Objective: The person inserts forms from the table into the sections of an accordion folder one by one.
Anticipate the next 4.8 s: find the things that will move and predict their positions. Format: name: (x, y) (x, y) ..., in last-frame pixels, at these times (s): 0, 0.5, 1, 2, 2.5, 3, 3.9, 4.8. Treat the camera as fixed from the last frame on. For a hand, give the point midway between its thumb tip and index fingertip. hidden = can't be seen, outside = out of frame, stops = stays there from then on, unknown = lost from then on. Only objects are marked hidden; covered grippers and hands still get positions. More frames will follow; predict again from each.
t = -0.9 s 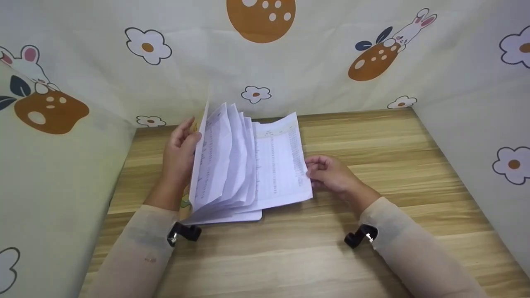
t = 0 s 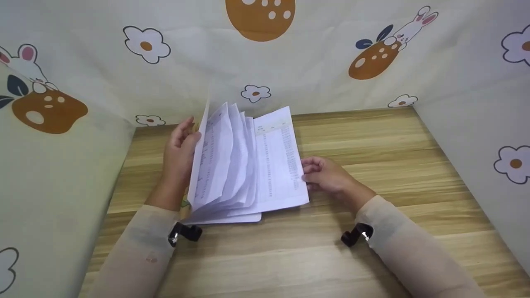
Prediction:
white printed paper form: (276, 162) (268, 164) (264, 165) (264, 166) (263, 168) stops
left hand: (192, 126) (193, 126) (191, 126) (191, 127) (193, 128) (192, 127) (196, 129) (203, 130)
right hand: (296, 174) (282, 171) (270, 166) (268, 160) (266, 161) (269, 160) (261, 158) (269, 155)

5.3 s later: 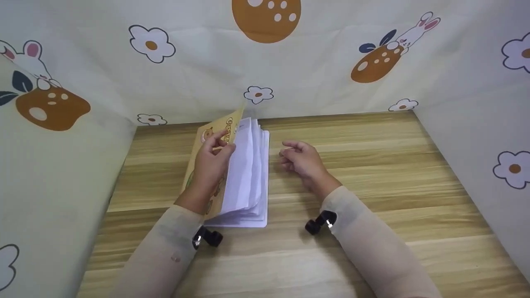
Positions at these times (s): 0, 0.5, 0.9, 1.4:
left hand: (227, 140) (243, 152) (251, 156) (255, 165)
right hand: (279, 150) (290, 146) (302, 143) (312, 139)

